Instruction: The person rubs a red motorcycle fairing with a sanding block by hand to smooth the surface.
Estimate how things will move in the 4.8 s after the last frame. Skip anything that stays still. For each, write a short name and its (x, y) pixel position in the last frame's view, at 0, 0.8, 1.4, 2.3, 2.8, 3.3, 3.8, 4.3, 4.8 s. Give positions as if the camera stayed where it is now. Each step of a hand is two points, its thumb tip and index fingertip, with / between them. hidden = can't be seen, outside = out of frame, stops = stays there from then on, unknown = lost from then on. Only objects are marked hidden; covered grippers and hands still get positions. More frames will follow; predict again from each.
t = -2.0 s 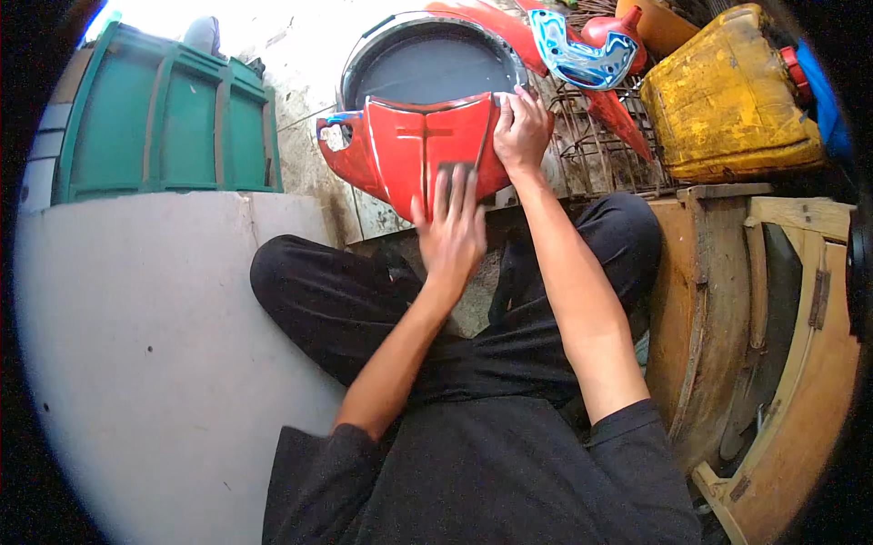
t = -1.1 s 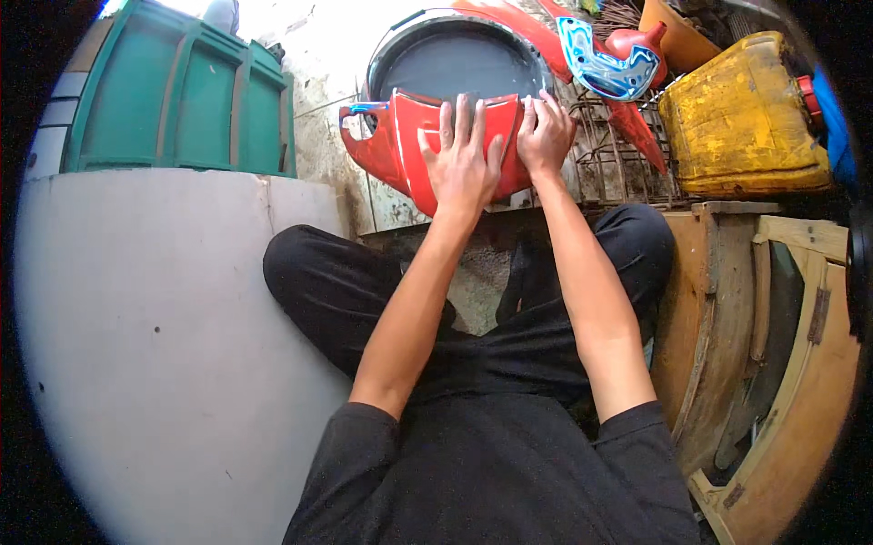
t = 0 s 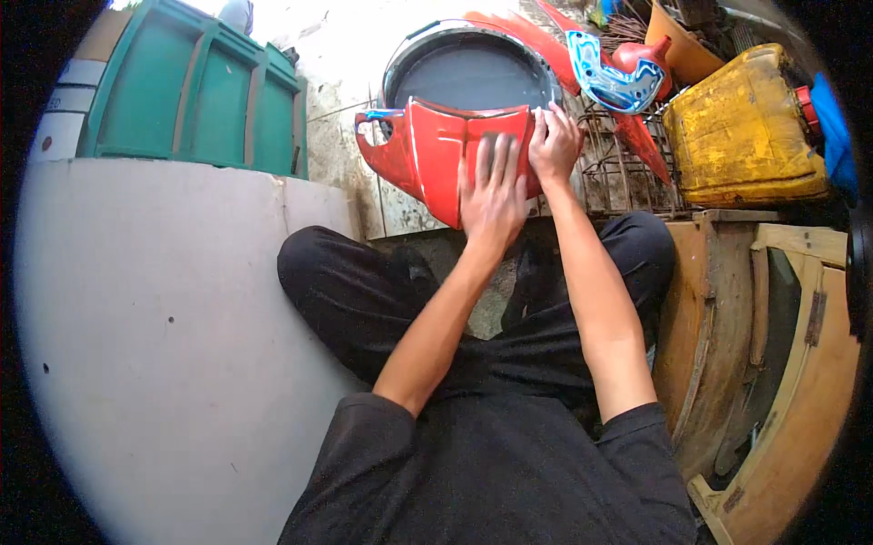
dark grey sanding block: (498, 147) (437, 135) hidden hidden (419, 137) (417, 142) (416, 151) (435, 190) (431, 158)
left hand: (520, 183)/(515, 147) (474, 153)/(446, 125) (455, 118)/(419, 101) (471, 130)/(425, 109) (469, 141)/(422, 121) (464, 147)/(419, 127) (461, 156)/(419, 134) (473, 199)/(433, 177) (466, 181)/(426, 159)

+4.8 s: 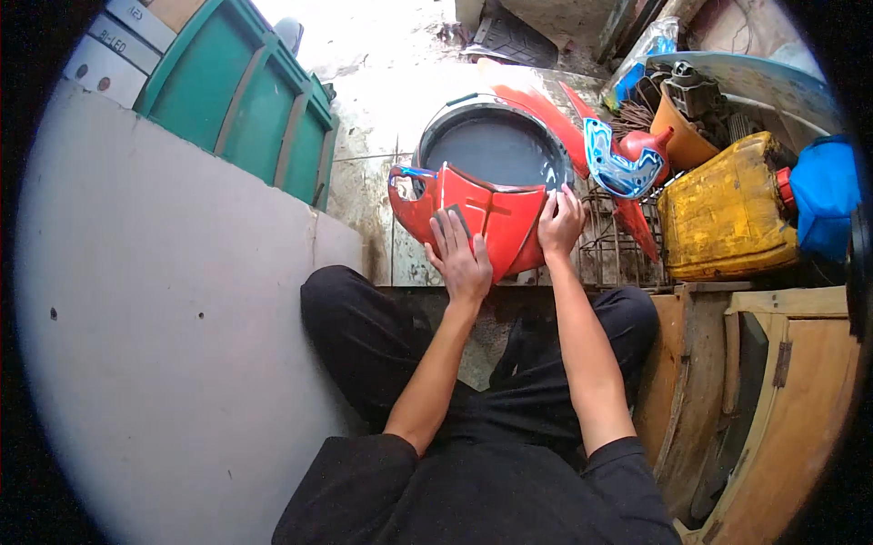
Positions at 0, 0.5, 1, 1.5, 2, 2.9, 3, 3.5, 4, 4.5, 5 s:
dark grey sanding block: (454, 222) (471, 236) (487, 250) (502, 242) (501, 231) (508, 209) (513, 203) (521, 203) (518, 214) (511, 232) (505, 228)
left hand: (482, 248)/(450, 222) (479, 192)/(447, 169) (513, 279)/(494, 244) (515, 276)/(511, 241) (509, 260)/(512, 226) (519, 257)/(518, 213) (523, 249)/(522, 205) (534, 237)/(532, 200) (527, 241)/(528, 210) (524, 251)/(522, 221) (522, 251)/(522, 219)
right hand: (553, 196)/(553, 197) (549, 194)/(550, 196) (547, 194)/(551, 191) (550, 198)/(573, 187) (553, 194)/(564, 178) stops

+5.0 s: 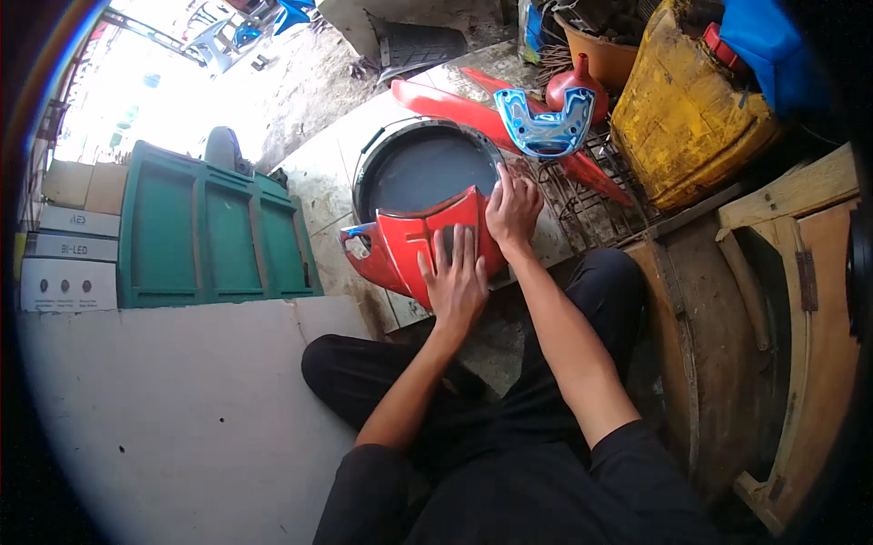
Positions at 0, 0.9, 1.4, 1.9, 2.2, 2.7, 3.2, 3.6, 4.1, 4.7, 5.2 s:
dark grey sanding block: (457, 241) (457, 261) (456, 257) (443, 232) (449, 233) (448, 227) (442, 209) (446, 214) (464, 190) (474, 200) (475, 207)
left hand: (484, 255)/(469, 225) (480, 273)/(465, 243) (480, 267)/(460, 239) (477, 239)/(449, 213) (479, 241)/(451, 217) (482, 233)/(452, 210) (473, 215)/(444, 195) (481, 225)/(453, 199) (500, 203)/(474, 180) (500, 229)/(485, 201) (501, 239)/(484, 209)

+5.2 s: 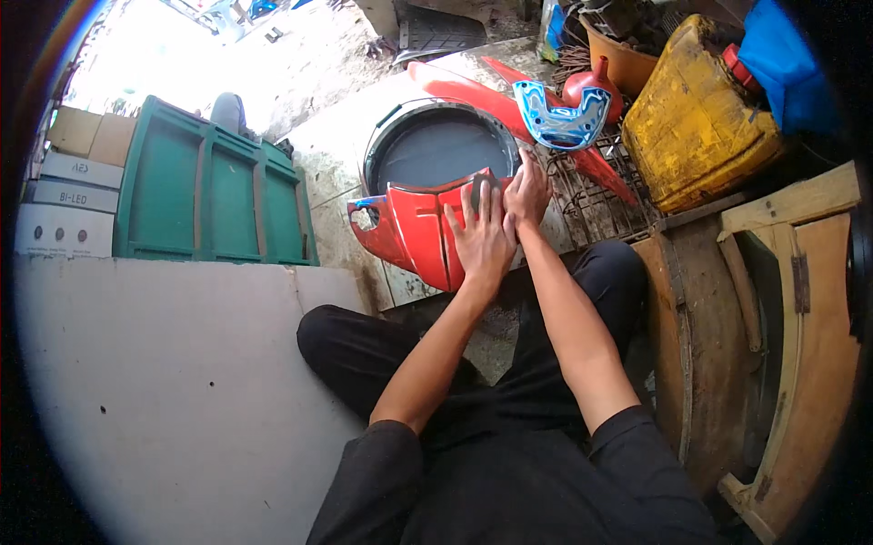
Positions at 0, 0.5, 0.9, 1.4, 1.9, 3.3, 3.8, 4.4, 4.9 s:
dark grey sanding block: (486, 191) (466, 186) (468, 204) (470, 194) (465, 191) (471, 210) (472, 192) (468, 198) (467, 188)
left hand: (509, 224)/(494, 193) (491, 216)/(475, 187) (491, 231)/(475, 200) (494, 217)/(479, 188) (494, 214)/(475, 185) (494, 237)/(481, 206) (496, 223)/(483, 193) (496, 228)/(482, 196) (493, 219)/(475, 190)

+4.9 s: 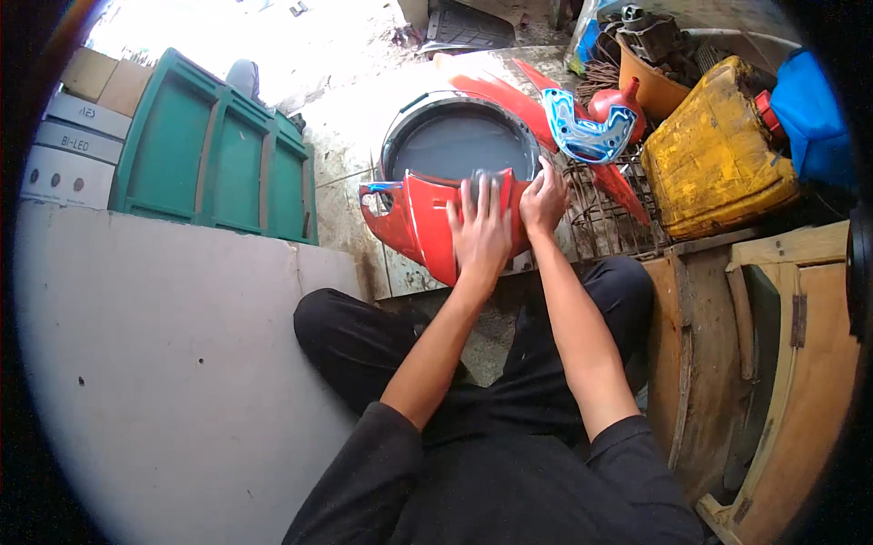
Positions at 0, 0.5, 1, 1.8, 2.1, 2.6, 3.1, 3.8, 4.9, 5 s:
dark grey sanding block: (486, 185) (480, 183) (472, 178) (454, 189) (439, 207) (440, 170) (440, 174) (440, 181) (479, 238) (482, 242)
left hand: (507, 221)/(494, 189) (508, 218)/(490, 185) (498, 207)/(476, 176) (475, 215)/(459, 188) (454, 226)/(441, 207) (419, 167)/(426, 166) (433, 167)/(430, 164) (427, 170)/(430, 168) (494, 231)/(484, 198) (500, 273)/(495, 239)

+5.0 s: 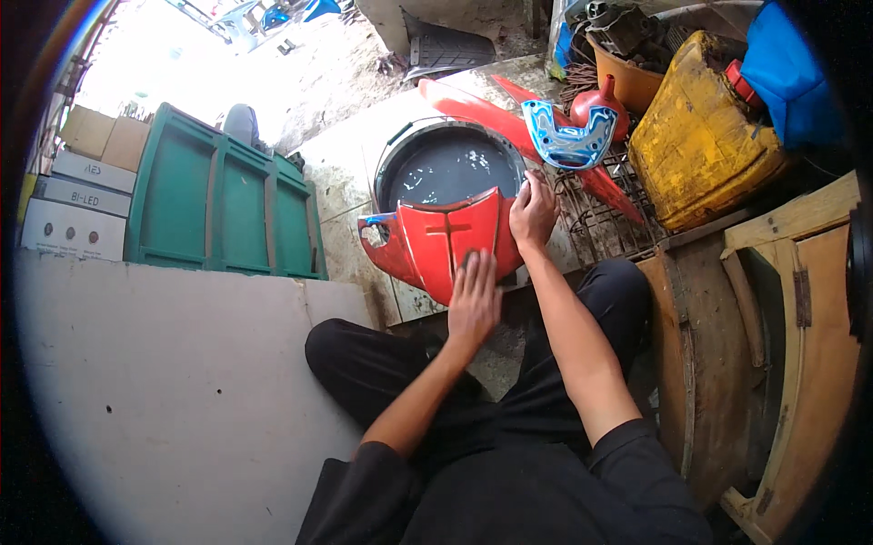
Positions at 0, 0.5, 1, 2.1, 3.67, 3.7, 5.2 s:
dark grey sanding block: (476, 263) (467, 228) hidden hidden (493, 248) (494, 256) (487, 258)
left hand: (498, 290)/(488, 258) (506, 253)/(477, 221) (492, 254)/(462, 230) (489, 239)/(487, 212) (461, 229)/(449, 208) (463, 229)/(451, 208) (452, 229)/(444, 210)
right hand: (523, 184)/(527, 173) (525, 184)/(528, 172) (528, 183)/(530, 172) (518, 186)/(528, 169) (479, 248)/(503, 222) (480, 259)/(503, 232) (475, 268)/(496, 238)

